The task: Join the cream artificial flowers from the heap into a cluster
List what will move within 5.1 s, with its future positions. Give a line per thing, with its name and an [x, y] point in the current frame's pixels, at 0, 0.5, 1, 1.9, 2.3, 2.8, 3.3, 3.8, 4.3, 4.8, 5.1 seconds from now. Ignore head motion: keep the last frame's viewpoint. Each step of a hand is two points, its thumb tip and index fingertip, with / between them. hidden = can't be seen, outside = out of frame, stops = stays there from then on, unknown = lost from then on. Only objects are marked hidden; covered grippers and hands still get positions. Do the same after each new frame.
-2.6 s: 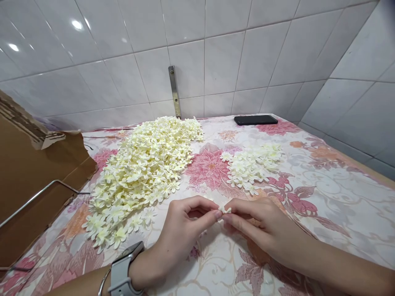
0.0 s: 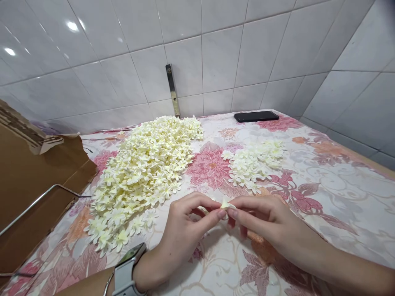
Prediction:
cream artificial flower: [226, 205] [220, 208] [222, 210] [223, 202] [219, 223] hidden hidden hidden hidden hidden hidden
cream artificial flower: hidden hidden hidden hidden hidden hidden [227, 196] [228, 207] stops
left hand: [226, 210]/[225, 215] [219, 205]/[226, 220] [220, 206]/[224, 219] [214, 197]/[214, 212] [204, 171]/[205, 172] [222, 172]/[222, 172] [222, 201]/[224, 199] [227, 206]/[231, 205] [224, 209]/[234, 207] [222, 207]/[230, 205] [221, 207]/[230, 204]
right hand: [225, 211]/[229, 232] [224, 210]/[226, 224] [225, 216]/[223, 217] [228, 210]/[236, 211] [220, 225]/[231, 231] [223, 199]/[223, 206] [224, 203]/[230, 214] [224, 210]/[230, 223] [228, 200]/[236, 219] [228, 209]/[228, 213] [228, 206]/[226, 211]

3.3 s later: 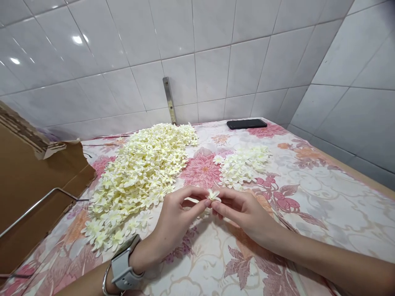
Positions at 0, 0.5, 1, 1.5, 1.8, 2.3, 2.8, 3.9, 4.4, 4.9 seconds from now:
cream artificial flower: [214, 196] [215, 206] [215, 206] [213, 205] [213, 204] [214, 205] [215, 205] hidden hidden hidden
left hand: [209, 200]/[212, 199] [214, 204]/[217, 204] [211, 208]/[220, 205] [209, 206]/[217, 204] [209, 206]/[216, 203] [209, 207]/[216, 205] [209, 208]/[217, 205] [200, 191]/[204, 190] [199, 188]/[202, 167] [207, 216]/[203, 209]
right hand: [210, 201]/[216, 212] [210, 208]/[216, 221] [213, 199]/[221, 216] [213, 206]/[214, 211] [214, 205]/[212, 209] [213, 207]/[212, 211] [213, 207]/[213, 210] [233, 170]/[240, 187] unknown

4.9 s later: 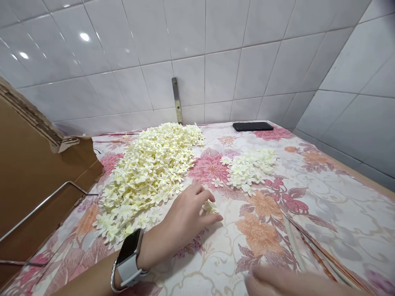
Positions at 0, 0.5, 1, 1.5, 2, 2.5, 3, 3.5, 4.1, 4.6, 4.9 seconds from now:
layered cream artificial flower: [209, 207] [221, 198] [225, 197] [227, 197] [217, 194] [228, 202] [226, 199] [223, 202] [217, 209] [220, 209] [218, 206]
left hand: [217, 214]/[213, 207] [224, 197]/[228, 200] [222, 199]/[225, 203] [224, 199]/[225, 203] [218, 192]/[219, 200] [230, 208]/[224, 207] [224, 197]/[224, 205] [221, 198]/[222, 198] [211, 206]/[221, 206] [215, 207]/[220, 209] [219, 210]/[220, 206]
right hand: [233, 276]/[228, 274] [220, 201]/[217, 198] [224, 200]/[223, 211] [219, 203]/[238, 212] [239, 174]/[241, 159] [229, 205]/[235, 220] [224, 195]/[238, 208] [234, 190]/[231, 195] [222, 215]/[215, 208] [221, 212]/[224, 213] [223, 201]/[222, 208]

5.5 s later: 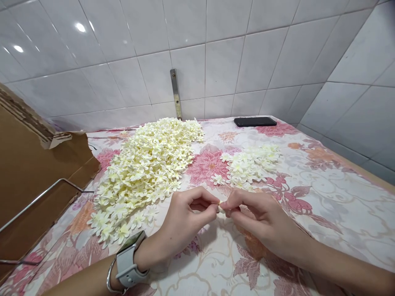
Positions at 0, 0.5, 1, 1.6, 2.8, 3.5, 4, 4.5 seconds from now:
layered cream artificial flower: [222, 208] [224, 202] [226, 211] [225, 208] [222, 202] [220, 199] [228, 229] [228, 229]
left hand: [219, 207]/[222, 207] [228, 205]/[228, 202] [228, 207]/[233, 209] [229, 208]/[231, 209] [224, 199]/[224, 206] [219, 195]/[214, 206] [223, 201]/[224, 208] [217, 192]/[214, 210]
right hand: [230, 208]/[227, 217] [229, 200]/[222, 197] [234, 208]/[222, 217] [221, 206]/[218, 212] [222, 203]/[233, 217] [229, 201]/[232, 214] [224, 205]/[232, 218] [223, 200]/[232, 216]

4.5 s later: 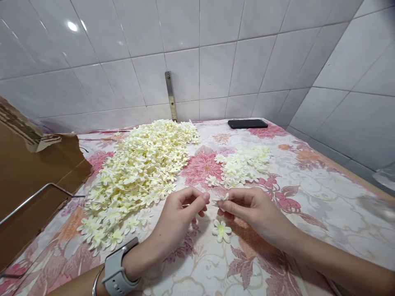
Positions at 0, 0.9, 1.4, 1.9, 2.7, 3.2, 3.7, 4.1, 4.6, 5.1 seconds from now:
layered cream artificial flower: [222, 231] [222, 231] [222, 231] [220, 223] [221, 203] [215, 200] [217, 203] [216, 200] stops
left hand: [211, 194]/[208, 212] [213, 192]/[218, 219] [217, 204]/[214, 217] [216, 226]/[219, 225] [218, 201]/[230, 221] [217, 202]/[217, 214] [223, 211]/[228, 205] [218, 204]/[225, 202] [221, 206]/[227, 205] [218, 205]/[223, 211]
right hand: [216, 202]/[226, 217] [230, 167]/[266, 179] [237, 163]/[249, 163] [217, 211]/[225, 214] [229, 200]/[219, 211] [232, 203]/[217, 201] [219, 199]/[219, 207] [219, 198]/[215, 203] [220, 199]/[216, 205] [222, 205]/[217, 201]

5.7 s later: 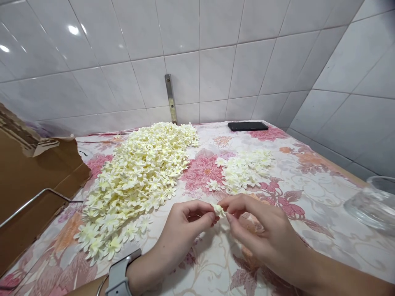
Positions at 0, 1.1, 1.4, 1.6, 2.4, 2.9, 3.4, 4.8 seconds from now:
layered cream artificial flower: [218, 210] [210, 203] [204, 199] [205, 202] [207, 210] [212, 244] stops
cream artificial flower: hidden [224, 189] [223, 194] [227, 193] [229, 200] [225, 198] [219, 215] [215, 223]
left hand: [220, 216]/[222, 220] [209, 210]/[209, 218] [208, 207]/[206, 213] [207, 204]/[201, 210] [206, 205]/[195, 215] [221, 217]/[214, 207] [220, 215]/[224, 223] [206, 201]/[204, 210]
right hand: [233, 213]/[227, 221] [225, 188]/[227, 200] [224, 194]/[231, 205] [226, 197]/[238, 201] [220, 200]/[227, 211] [220, 202]/[233, 216] [216, 220]/[225, 235] [240, 178]/[244, 193]

